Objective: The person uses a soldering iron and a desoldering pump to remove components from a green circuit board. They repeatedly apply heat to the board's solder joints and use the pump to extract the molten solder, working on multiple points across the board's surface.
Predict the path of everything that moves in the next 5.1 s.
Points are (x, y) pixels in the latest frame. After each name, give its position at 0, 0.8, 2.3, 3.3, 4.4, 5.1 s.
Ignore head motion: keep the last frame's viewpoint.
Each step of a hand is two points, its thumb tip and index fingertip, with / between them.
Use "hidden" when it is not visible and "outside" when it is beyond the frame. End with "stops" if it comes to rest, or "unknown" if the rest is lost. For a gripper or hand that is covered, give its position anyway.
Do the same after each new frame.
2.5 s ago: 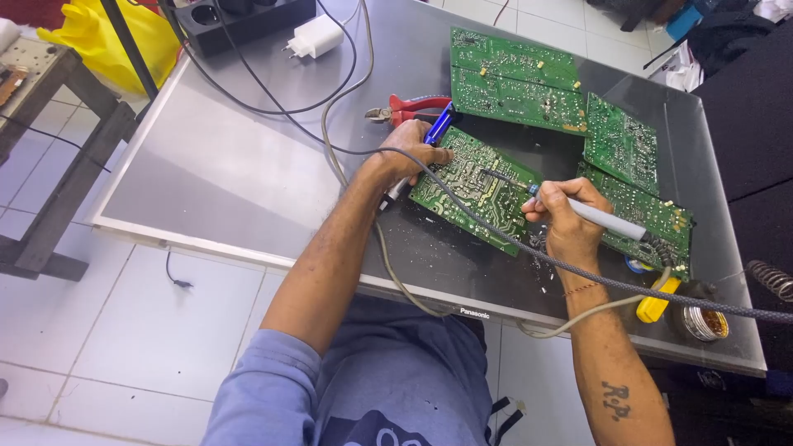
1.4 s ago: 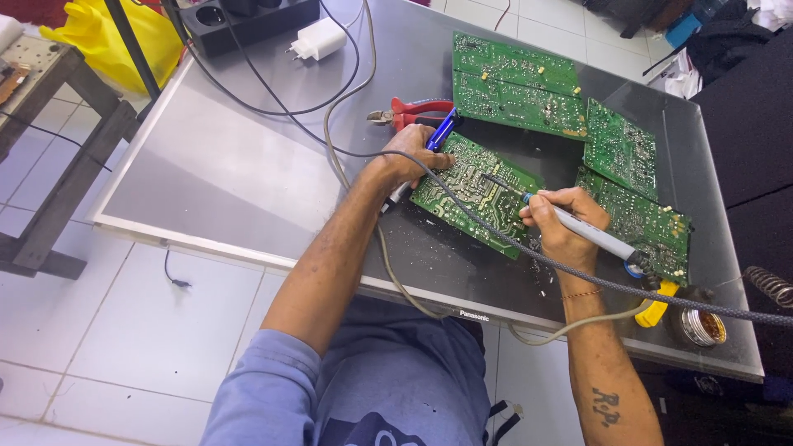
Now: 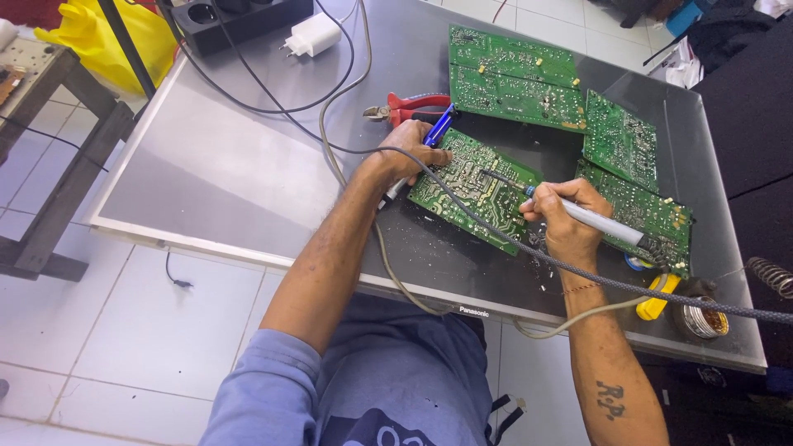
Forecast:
grey soldering iron: (580, 213) (577, 212) (579, 211) (582, 210) (590, 191) (591, 194)
right hand: (538, 186)/(541, 191) (538, 186)/(541, 192) (540, 183)/(546, 189) (546, 183)/(553, 188) (552, 170)/(559, 178) (554, 174)/(562, 183)

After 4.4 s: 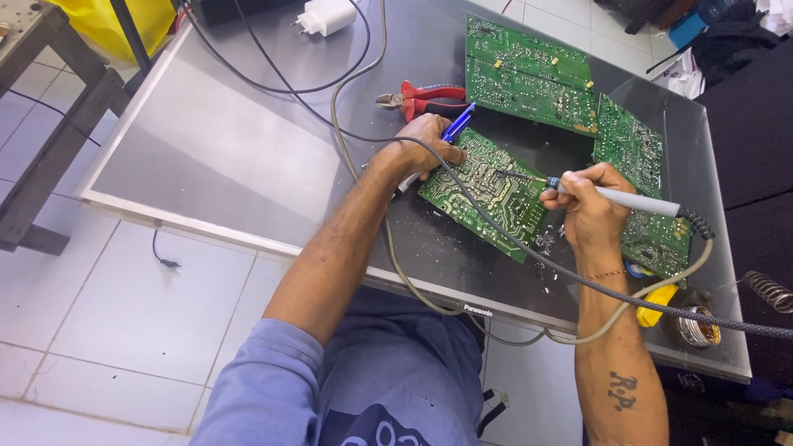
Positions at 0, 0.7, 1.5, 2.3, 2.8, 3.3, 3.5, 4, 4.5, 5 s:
grey soldering iron: (603, 195) (604, 198) (602, 202) (580, 223) (581, 222) (583, 221) (583, 220) (591, 217) stops
right hand: (566, 171)/(573, 180) (568, 175)/(575, 184) (563, 176)/(570, 186) (543, 192)/(550, 200) (544, 190)/(551, 200) (546, 192)/(551, 201) (548, 191)/(553, 199) (552, 189)/(558, 195) stops

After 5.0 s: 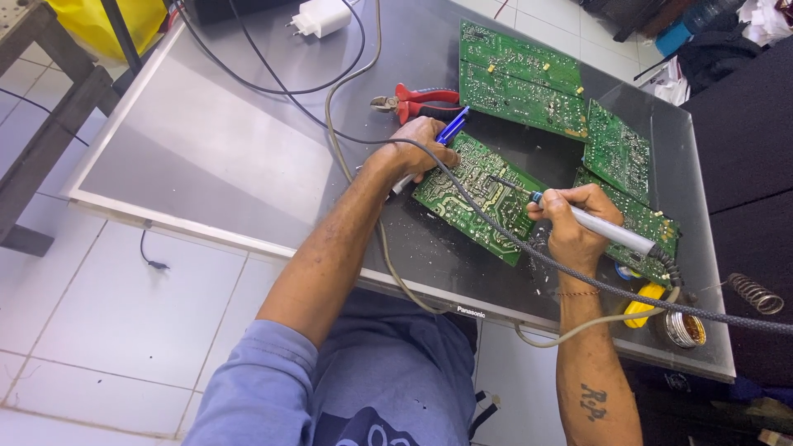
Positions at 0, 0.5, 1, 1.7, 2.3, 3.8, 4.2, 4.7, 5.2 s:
grey soldering iron: (585, 218) (583, 219) (567, 228) (572, 229) (579, 224) (593, 212) stops
right hand: (546, 190)/(552, 198) (545, 192)/(550, 197) (532, 199)/(537, 206) (536, 199)/(541, 207) (542, 197)/(547, 203) (556, 186)/(558, 196) stops

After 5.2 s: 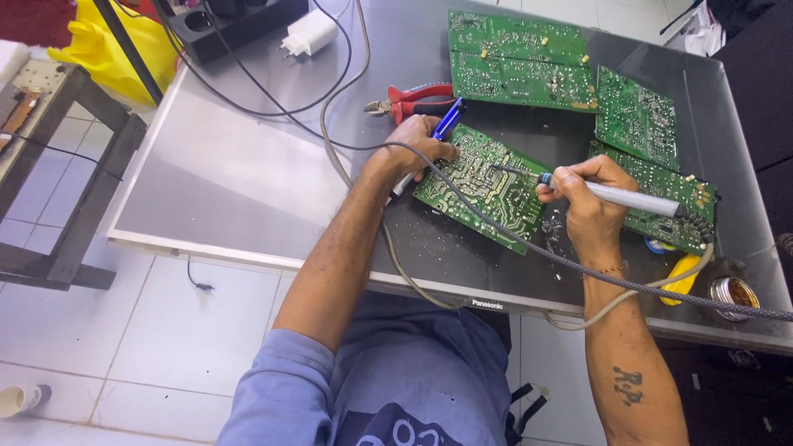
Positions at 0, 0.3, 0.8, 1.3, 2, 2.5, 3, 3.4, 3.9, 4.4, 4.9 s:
grey soldering iron: (600, 191) (597, 196) (585, 208) (585, 208) (591, 204) (592, 202) (608, 162) (608, 165) (609, 175) (584, 207) (607, 190)
right hand: (557, 169)/(561, 177) (553, 174)/(557, 181) (545, 181)/(550, 187) (544, 182)/(551, 188) (547, 178)/(553, 182) (548, 177)/(554, 183) (568, 150)/(574, 159) (569, 151)/(573, 159) (567, 159)/(572, 168) (539, 182)/(546, 188) (566, 170)/(572, 177)

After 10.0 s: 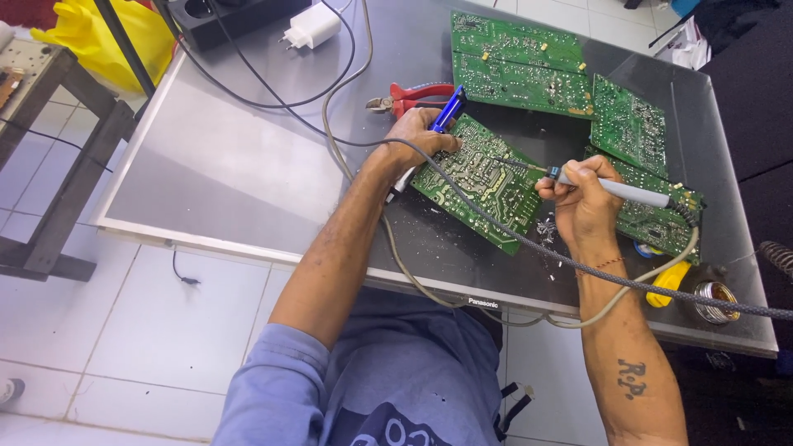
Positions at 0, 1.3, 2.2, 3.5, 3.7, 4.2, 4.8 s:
grey soldering iron: (603, 185) (598, 190) (599, 191) (607, 186) (610, 187) (590, 199) (587, 207)
right hand: (570, 163)/(571, 173) (557, 169)/(564, 177) (561, 169)/(568, 176) (572, 163)/(576, 174) (577, 163)/(578, 175) (548, 180)/(555, 184) (547, 187)/(553, 191)

